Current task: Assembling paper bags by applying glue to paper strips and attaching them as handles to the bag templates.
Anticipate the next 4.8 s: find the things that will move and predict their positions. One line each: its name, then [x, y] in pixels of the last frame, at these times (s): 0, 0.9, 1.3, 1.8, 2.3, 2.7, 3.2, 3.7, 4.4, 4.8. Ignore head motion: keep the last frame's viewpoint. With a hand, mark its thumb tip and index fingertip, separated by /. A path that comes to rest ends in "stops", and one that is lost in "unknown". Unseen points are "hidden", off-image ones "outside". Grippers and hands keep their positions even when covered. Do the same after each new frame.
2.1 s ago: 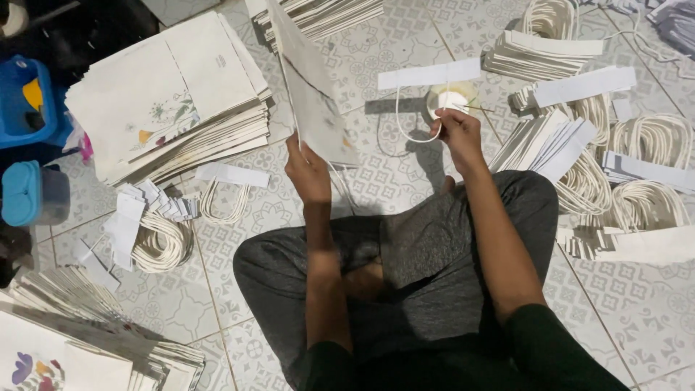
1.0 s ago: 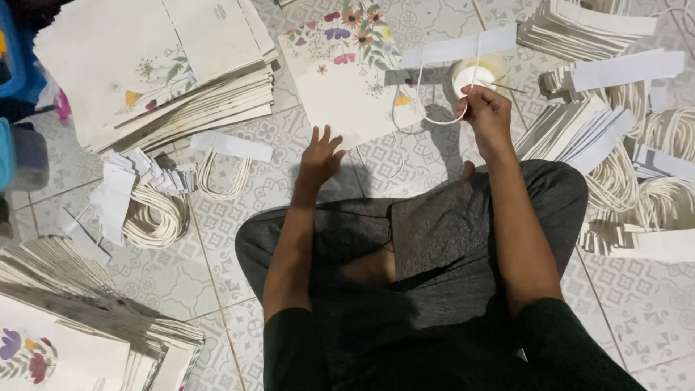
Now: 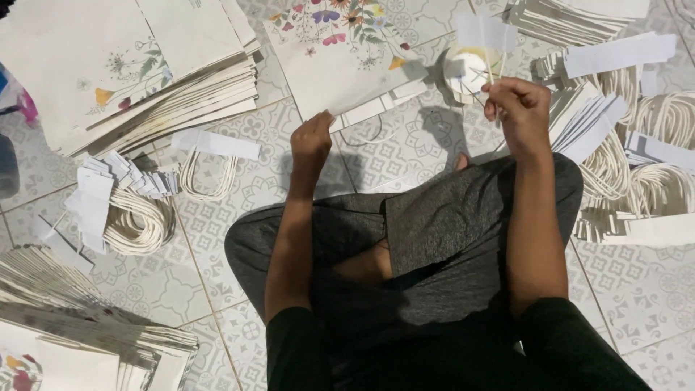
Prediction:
floral paper bag: [342, 52] [344, 50] [343, 53] [343, 54] [346, 56] [350, 59] [351, 60] [353, 64] [355, 66] [356, 69]
cord handle with paper strip: [485, 54] [378, 141] [379, 138] [375, 120] [386, 116] [389, 120] [388, 133] stops
left hand: [329, 115]/[329, 117] [333, 109]/[331, 111] [337, 110]/[334, 114] [342, 113]/[338, 118] [348, 116]/[346, 122] [352, 119]/[349, 124] [352, 120]/[348, 127] [351, 124]/[350, 126] stops
right hand: [490, 90]/[486, 87] [410, 163]/[406, 164] [404, 167]/[403, 166] [393, 144]/[396, 151] [382, 141]/[388, 148] [387, 157]/[389, 136] [414, 140]/[420, 137] [412, 133]/[417, 137] stops

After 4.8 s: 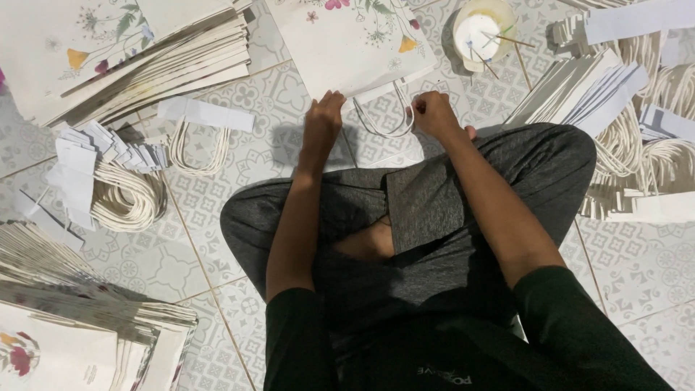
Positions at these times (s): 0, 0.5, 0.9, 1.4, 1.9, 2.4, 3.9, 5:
floral paper bag: [350, 35] [348, 37] [349, 38] [350, 37] [349, 35] [347, 33] [343, 23] [342, 19]
cord handle with paper strip: [384, 109] [382, 112] [380, 113] [382, 115] [385, 118] [383, 118] hidden [397, 150]
left hand: [343, 100]/[343, 101] [345, 101]/[343, 103] [349, 101]/[345, 103] [359, 114]/[358, 102] [375, 136]/[381, 126] [376, 145]/[380, 117] [360, 125]/[351, 97] [356, 126]/[352, 94]
right hand: [413, 108]/[415, 111] [416, 107]/[415, 112] [406, 116]/[411, 114] [406, 115]/[412, 113] [407, 115]/[412, 112] [406, 114]/[411, 111] [362, 112]/[362, 89] [375, 97]/[373, 82]

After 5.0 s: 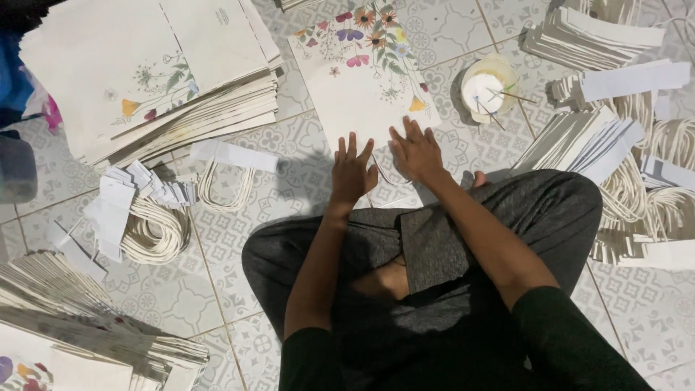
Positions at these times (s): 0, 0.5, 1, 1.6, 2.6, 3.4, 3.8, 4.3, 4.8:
floral paper bag: [364, 76] [372, 86] [372, 99] [339, 175] [371, 180] [370, 46] outside outside outside
left hand: [373, 168]/[371, 140] [375, 175]/[368, 147] [373, 176]/[364, 159] [299, 208]/[283, 209] [338, 238]/[321, 227] [335, 144]/[321, 144] [302, 13]/[266, 12] [294, 7]/[262, 2] [275, 57]/[263, 51]
right hand: [392, 142]/[390, 129] [414, 139]/[414, 134] [435, 125]/[443, 109] [421, 190]/[416, 186] [453, 188]/[458, 169] [464, 96]/[483, 71] outside outside [389, 47]/[396, 26]

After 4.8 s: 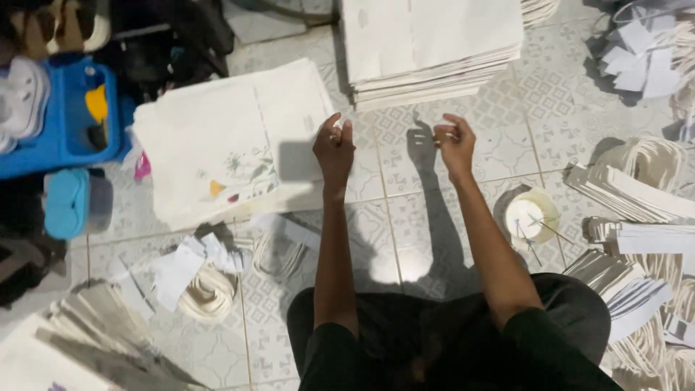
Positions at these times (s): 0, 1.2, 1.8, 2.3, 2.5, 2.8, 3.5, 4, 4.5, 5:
floral paper bag: [233, 141] [242, 147] [381, 192] [418, 215] [417, 205] [418, 200] [416, 193] [417, 183] [412, 178] [408, 174]
left hand: [345, 124]/[336, 118] [229, 202]/[217, 199] [429, 272]/[424, 268] [373, 238]/[351, 217] [383, 250]/[363, 221] [389, 259]/[376, 227] [407, 254]/[382, 219] [400, 245]/[381, 219] [294, 228]/[287, 220] [292, 236]/[286, 228]
right hand: [437, 131]/[446, 117] [344, 153]/[357, 137] [428, 216]/[441, 204] [432, 265]/[445, 221] [441, 262]/[443, 224] [451, 255]/[451, 222] [444, 250]/[452, 216] [441, 244]/[442, 222] [438, 237]/[437, 220] [363, 231]/[363, 220]

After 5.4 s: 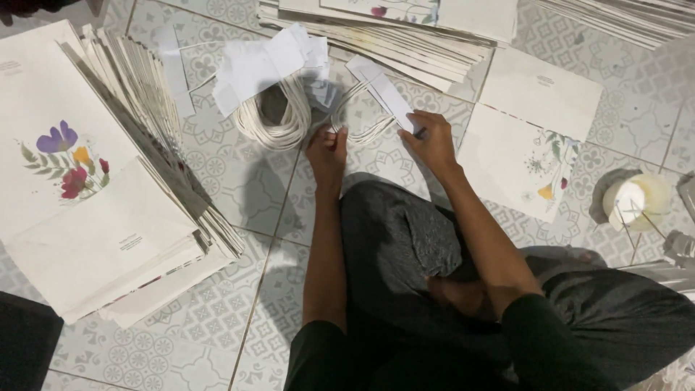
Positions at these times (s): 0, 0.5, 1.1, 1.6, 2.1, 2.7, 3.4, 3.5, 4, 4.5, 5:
cord handle with paper strip: [371, 102] [373, 105] [373, 103] [375, 100] [428, 127] [441, 112] [545, 126] [549, 134] [534, 158] [555, 172] [577, 172]
cord handle with paper strip: hidden hidden hidden hidden [395, 123] [409, 117] stops
thin glue stick: [627, 228] [627, 228] [627, 228] [627, 228] [627, 228] [627, 228] [627, 228] [627, 228] [617, 209] [641, 198] [621, 204]
left hand: [348, 129]/[335, 127] [346, 129]/[338, 129] [343, 124]/[341, 135] [333, 113]/[338, 115] [410, 127]/[397, 121] [416, 98]/[414, 109] [510, 114]/[500, 119] [517, 126]/[508, 131] [512, 166]/[521, 155] [529, 168]/[536, 161] [542, 183]/[541, 168]
right hand: [402, 133]/[409, 115] [404, 130]/[411, 118] [405, 127]/[411, 113] [412, 124]/[415, 115] [463, 140]/[469, 126] [482, 188]/[496, 159] [516, 180]/[517, 166] [538, 189]/[540, 177] [598, 213]/[605, 214] [615, 215]/[611, 210] [602, 211]/[600, 209]

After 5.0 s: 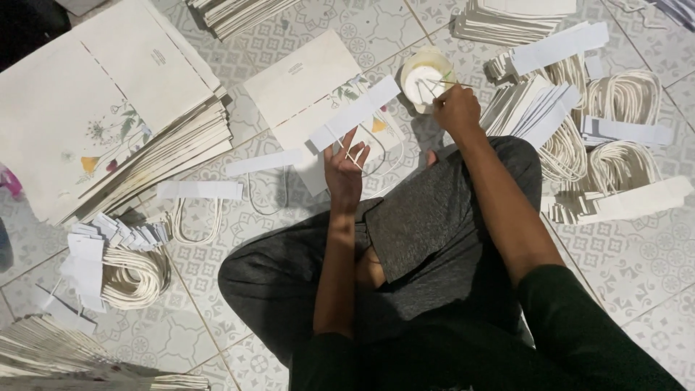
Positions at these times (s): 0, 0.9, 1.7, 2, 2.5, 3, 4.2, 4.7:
cord handle with paper strip: [354, 124] [348, 130] [339, 128] [337, 128] [326, 133] [337, 135] stops
thin glue stick: [432, 92] [432, 89] [433, 96] [443, 86] [336, 144] [317, 155] [329, 154] [371, 123]
left hand: [345, 153]/[338, 141] [341, 144]/[339, 136] [326, 143]/[327, 137] [324, 144]/[328, 141] [315, 150]/[310, 136] [327, 150]/[324, 136] [330, 153]/[323, 138] [327, 156]/[327, 149]
right hand: [440, 101]/[438, 100] [438, 103]/[439, 103] [440, 109]/[439, 112] [448, 95]/[443, 98] [371, 148]/[365, 153] [354, 158]/[344, 161] [360, 156]/[353, 161] [392, 133]/[385, 138]

